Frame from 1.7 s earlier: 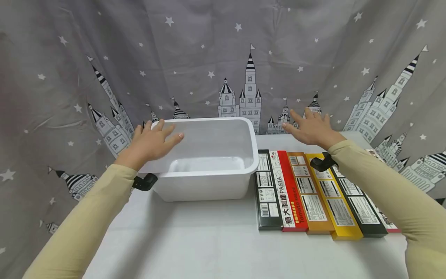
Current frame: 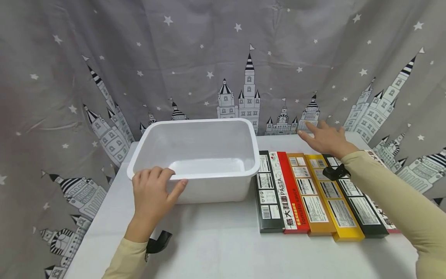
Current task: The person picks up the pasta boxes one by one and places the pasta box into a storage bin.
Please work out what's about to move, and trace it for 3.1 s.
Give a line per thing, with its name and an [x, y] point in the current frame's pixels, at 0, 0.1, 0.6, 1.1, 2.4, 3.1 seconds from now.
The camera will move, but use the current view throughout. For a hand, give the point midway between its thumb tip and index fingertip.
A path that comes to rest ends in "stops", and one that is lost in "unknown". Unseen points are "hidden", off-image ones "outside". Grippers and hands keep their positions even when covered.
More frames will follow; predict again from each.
orange-brown and white pasta box: [375, 157] [375, 157] [375, 157] [375, 157] [375, 157] [381, 174]
right hand: [294, 127] [295, 127] [301, 128] [330, 137] [379, 184] [381, 187]

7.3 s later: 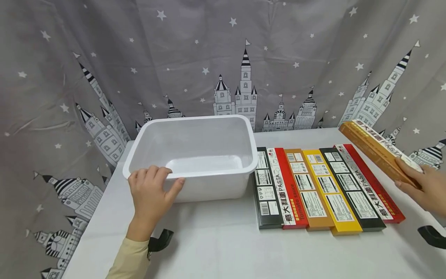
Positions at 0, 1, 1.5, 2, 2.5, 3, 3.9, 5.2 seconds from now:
orange-brown and white pasta box: hidden [280, 102] [238, 109] [204, 121] [192, 134] [193, 142] [194, 152] [195, 153]

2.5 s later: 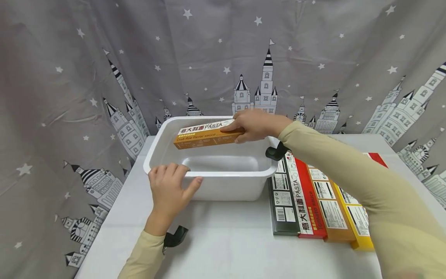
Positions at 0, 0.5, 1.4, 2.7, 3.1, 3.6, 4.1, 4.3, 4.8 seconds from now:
orange-brown and white pasta box: [211, 134] [211, 141] [211, 151] [212, 153] [213, 153] [214, 156] [220, 162] stops
right hand: [220, 137] [217, 144] [214, 150] [216, 153] [217, 153] [220, 147] [221, 143] [221, 141] [248, 126]

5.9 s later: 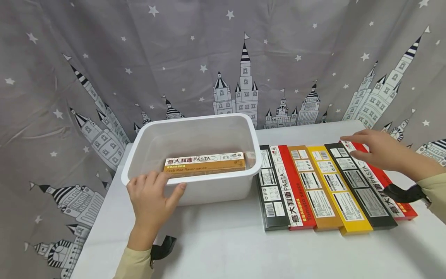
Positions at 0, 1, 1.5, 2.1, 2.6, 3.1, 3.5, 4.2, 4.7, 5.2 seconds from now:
red and white pasta box: [378, 181] [369, 168] [375, 177] [388, 193] [391, 197] [391, 197] [391, 197] [393, 192] [388, 165] [361, 131]
right hand: [335, 148] [362, 181] [368, 188] [384, 210] [388, 223] [389, 223] [389, 224] [398, 211] [396, 180] [372, 150]

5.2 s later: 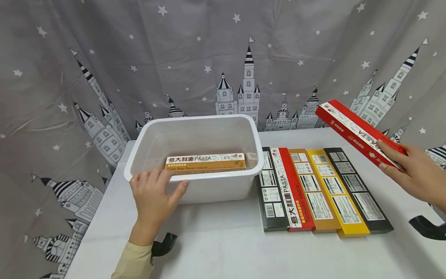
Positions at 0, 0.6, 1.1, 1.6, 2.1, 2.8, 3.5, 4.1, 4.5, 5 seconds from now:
red and white pasta box: [361, 135] [319, 112] [280, 108] [235, 117] [207, 126] [193, 144] [193, 148] [195, 152] stops
right hand: [371, 154] [332, 130] [294, 124] [252, 127] [222, 133] [198, 146] [195, 150] [200, 154] [204, 154] [205, 154]

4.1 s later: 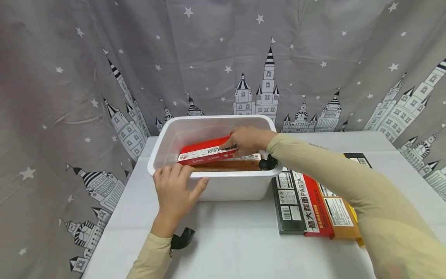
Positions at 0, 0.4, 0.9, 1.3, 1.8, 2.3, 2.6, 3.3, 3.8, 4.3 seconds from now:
red and white pasta box: [215, 150] [217, 152] [218, 153] [218, 152] [221, 157] stops
right hand: [219, 153] [222, 153] [223, 153] [224, 154] [227, 148] [227, 148] [227, 144] [280, 130] [338, 156] [362, 187]

